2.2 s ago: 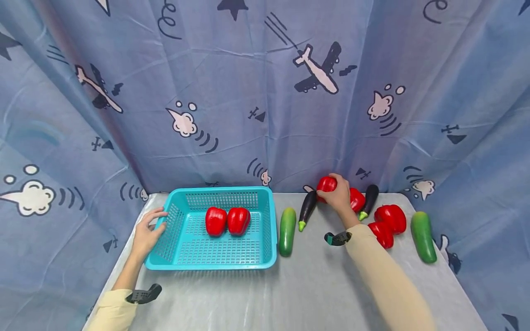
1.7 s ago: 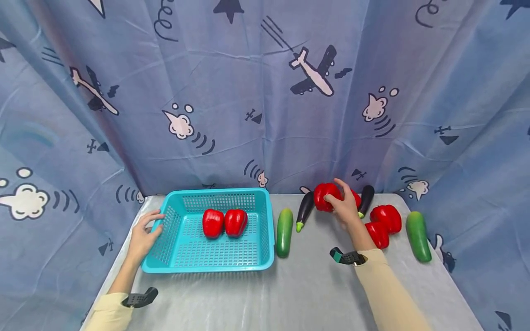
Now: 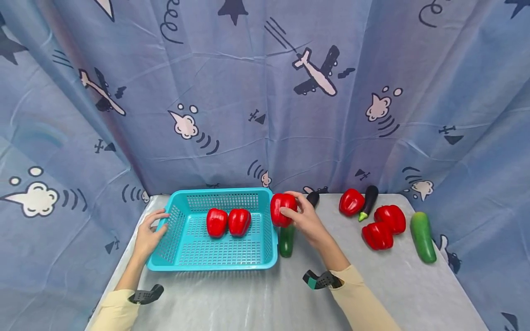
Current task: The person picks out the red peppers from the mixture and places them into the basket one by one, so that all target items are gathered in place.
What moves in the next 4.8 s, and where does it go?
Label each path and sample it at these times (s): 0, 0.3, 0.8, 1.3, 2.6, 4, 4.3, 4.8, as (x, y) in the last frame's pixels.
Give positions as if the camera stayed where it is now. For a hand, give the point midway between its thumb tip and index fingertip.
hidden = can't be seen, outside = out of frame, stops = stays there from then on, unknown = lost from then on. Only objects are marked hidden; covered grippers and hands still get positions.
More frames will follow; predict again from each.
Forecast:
red bell pepper: (283, 210) (269, 206) (242, 208) (219, 222) (186, 244) (184, 249) stops
right hand: (291, 201) (278, 195) (248, 201) (226, 215) (194, 236) (192, 243) stops

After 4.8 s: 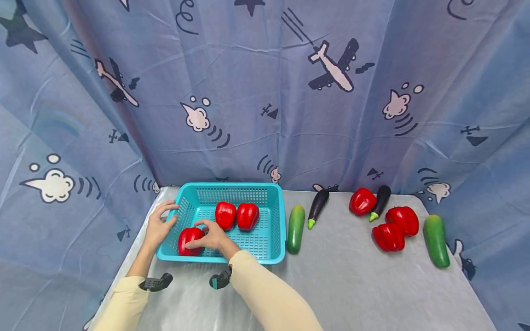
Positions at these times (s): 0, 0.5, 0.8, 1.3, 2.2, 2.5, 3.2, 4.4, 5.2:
right hand: (201, 234) (200, 226) (209, 222) (245, 212) (323, 217) (354, 221) (378, 205) (370, 190) (368, 194)

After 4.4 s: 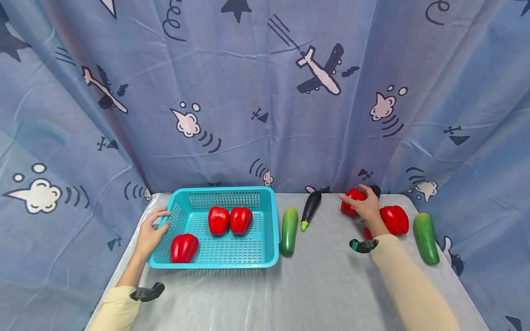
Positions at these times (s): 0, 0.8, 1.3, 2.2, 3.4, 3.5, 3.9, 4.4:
red bell pepper: (354, 202) (351, 200) (347, 196) (344, 200) (316, 221) (310, 220) (289, 212) (253, 210)
right hand: (360, 190) (359, 194) (356, 189) (356, 194) (325, 216) (320, 216) (297, 207) (260, 204)

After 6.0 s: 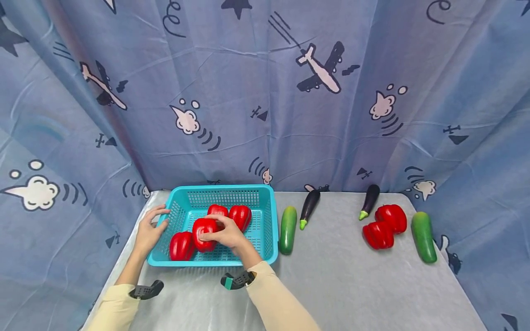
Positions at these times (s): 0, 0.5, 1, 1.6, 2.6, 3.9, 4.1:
red bell pepper: (205, 234) (204, 240) (204, 242) (203, 244) (206, 245) stops
right hand: (212, 225) (211, 231) (210, 232) (212, 234) (215, 237) (216, 235) (218, 231)

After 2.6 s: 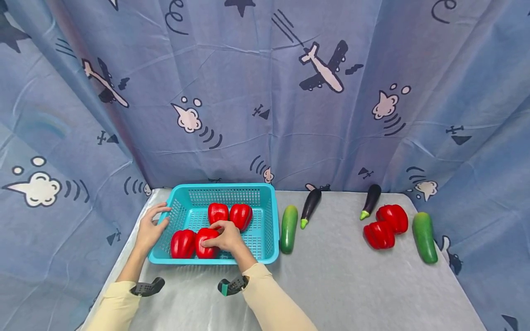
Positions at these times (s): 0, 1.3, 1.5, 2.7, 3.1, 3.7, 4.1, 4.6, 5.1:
right hand: (216, 235) (217, 233) (219, 230) (278, 214) (320, 220) (364, 235) (386, 227) (397, 225) (389, 226)

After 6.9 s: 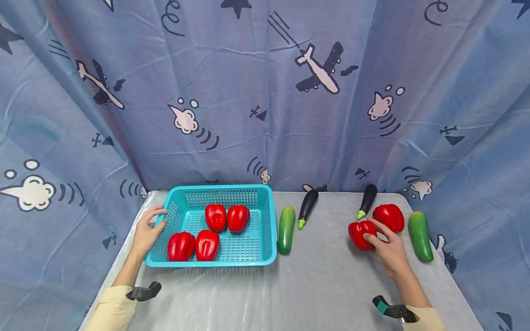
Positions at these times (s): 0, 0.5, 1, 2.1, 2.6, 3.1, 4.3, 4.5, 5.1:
red bell pepper: (363, 235) (350, 233) (330, 229) (291, 214) (270, 213) (252, 220) (228, 236) (228, 238) (230, 242)
right hand: (376, 226) (363, 225) (342, 219) (299, 209) (277, 209) (258, 216) (232, 230) (231, 232) (233, 234)

